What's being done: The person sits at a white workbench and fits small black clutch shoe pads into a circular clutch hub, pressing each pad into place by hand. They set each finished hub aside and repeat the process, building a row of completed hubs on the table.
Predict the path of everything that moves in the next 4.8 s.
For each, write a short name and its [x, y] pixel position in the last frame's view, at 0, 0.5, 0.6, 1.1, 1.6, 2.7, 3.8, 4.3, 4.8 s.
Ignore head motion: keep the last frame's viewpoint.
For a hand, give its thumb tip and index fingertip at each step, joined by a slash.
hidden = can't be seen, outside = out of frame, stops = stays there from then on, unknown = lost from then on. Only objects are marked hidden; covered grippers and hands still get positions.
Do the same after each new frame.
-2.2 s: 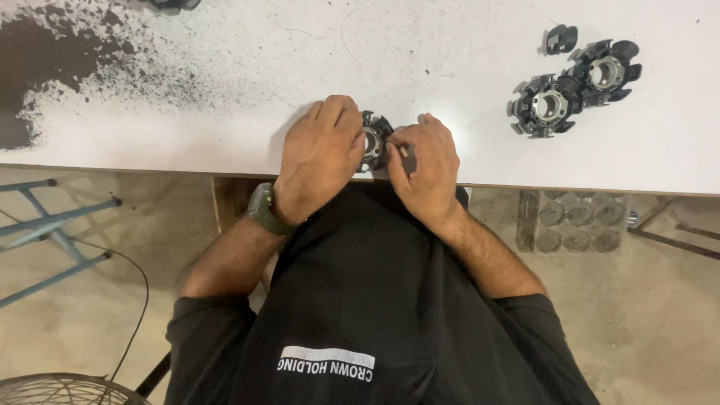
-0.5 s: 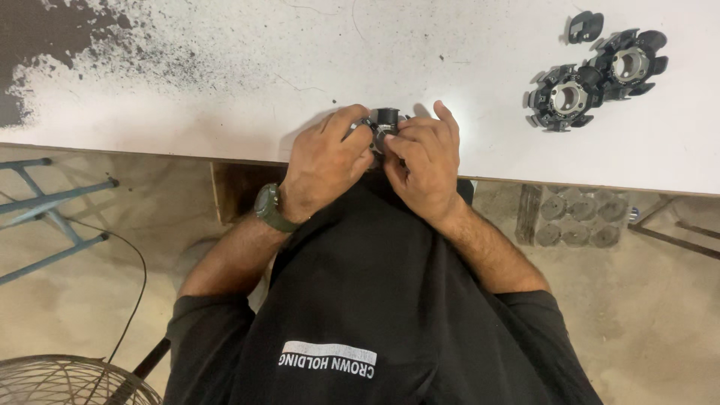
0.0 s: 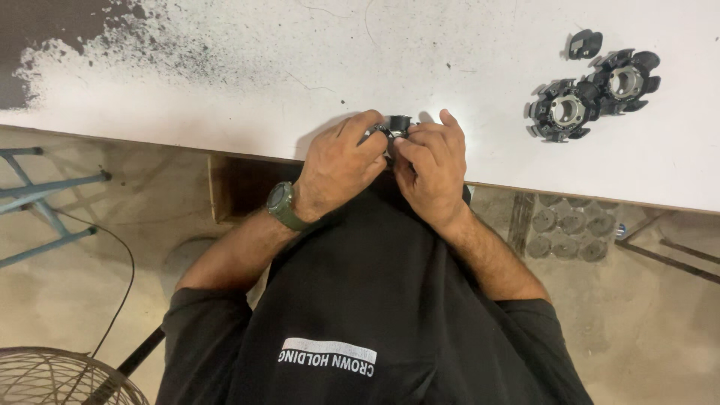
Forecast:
black clutch hub with metal centre: [390, 138] [520, 116] [536, 111] [546, 107] [551, 113] stops
black clutch hub with metal centre: hidden hidden outside [311, 57] [399, 130] [402, 138] [403, 140] [405, 147] [402, 147]
small blade tool with pale handle: hidden [542, 120] [554, 113] [565, 108] [445, 155] [428, 157] [429, 144] [422, 160] [448, 138]
right hand: [399, 145]/[401, 145] [534, 115]/[545, 110] [548, 110]/[560, 105] [560, 107]/[575, 101] [446, 160]/[458, 154] [420, 154]/[427, 144] [423, 141]/[432, 132] [410, 155]/[418, 148] [411, 152]/[417, 148]

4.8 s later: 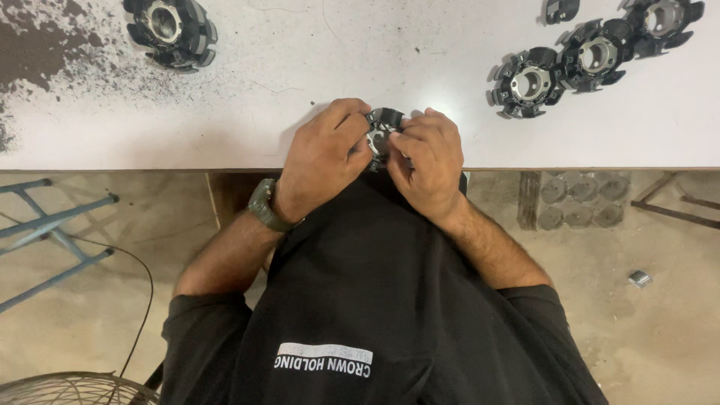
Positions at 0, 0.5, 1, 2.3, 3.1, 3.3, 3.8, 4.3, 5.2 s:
black clutch hub with metal centre: [379, 138] [378, 139] [455, 70] [472, 10] stops
black clutch hub with metal centre: [167, 24] [167, 24] [170, 18] [366, 131] [365, 129] [362, 132] [365, 131] stops
small blade tool with pale handle: [426, 123] [451, 95] [479, 65] [394, 146] [392, 149] [399, 146] [399, 139] [399, 133] hidden
left hand: [361, 137]/[365, 125] [366, 143]/[366, 133] [224, 53]/outside [366, 137]/[363, 128] [367, 132]/[362, 129] [361, 133]/[351, 123] [356, 125]/[353, 103] [353, 130]/[360, 119] [351, 134]/[352, 121]
right hand: [392, 142]/[395, 138] [395, 141]/[397, 139] [468, 63]/[474, 58] [388, 145]/[392, 132] [385, 142]/[386, 134] [392, 142]/[395, 132] [388, 133]/[393, 127] [387, 134]/[392, 123] [383, 139]/[384, 134]

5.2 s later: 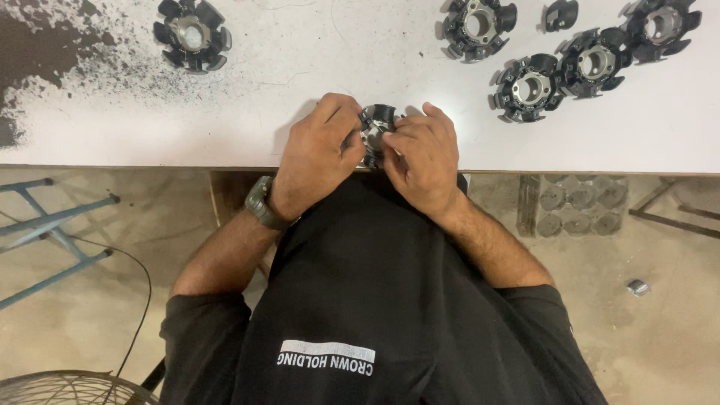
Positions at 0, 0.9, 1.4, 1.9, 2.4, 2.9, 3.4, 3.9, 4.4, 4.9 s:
black clutch hub with metal centre: [375, 135] [491, 71] stops
black clutch hub with metal centre: [192, 35] [322, 101] [349, 119] [352, 122] [353, 123] [352, 123] [350, 125] [350, 129] [354, 132] [355, 134]
small blade tool with pale handle: hidden [510, 67] [387, 138] [376, 132] [380, 140] [379, 138] [387, 130] [380, 128] [400, 127] [419, 127]
left hand: [356, 135]/[357, 123] [350, 121]/[305, 75] [351, 125]/[345, 108] [347, 129]/[344, 120] [357, 128]/[351, 123] [352, 126]/[348, 123] [344, 121]/[340, 102] [345, 132]/[346, 120] [340, 126]/[338, 116] [338, 137]/[339, 124]
right hand: [387, 141]/[388, 136] [504, 68]/[512, 63] [387, 139]/[392, 129] [374, 132]/[373, 122] [372, 136]/[375, 126] [374, 136]/[372, 127] [382, 128]/[384, 119] [371, 128]/[373, 118] [365, 137]/[366, 130] [367, 138]/[366, 132]

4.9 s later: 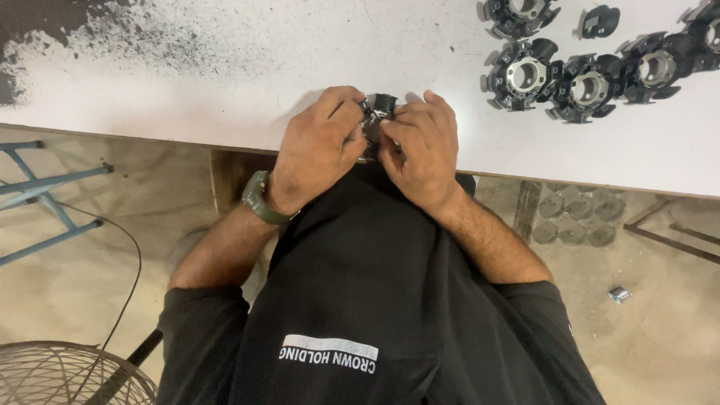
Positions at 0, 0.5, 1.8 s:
black clutch hub with metal centre: [524, 75] [524, 75] outside
black clutch hub with metal centre: [375, 126] [387, 122] [523, 77]
small blade tool with pale handle: [439, 125] [457, 126] hidden
left hand: [356, 127]/[358, 114] [409, 157]/[415, 81] [512, 119]/[562, 45]
right hand: [385, 131]/[386, 125] [470, 137]/[479, 131] [659, 34]/[708, 38]

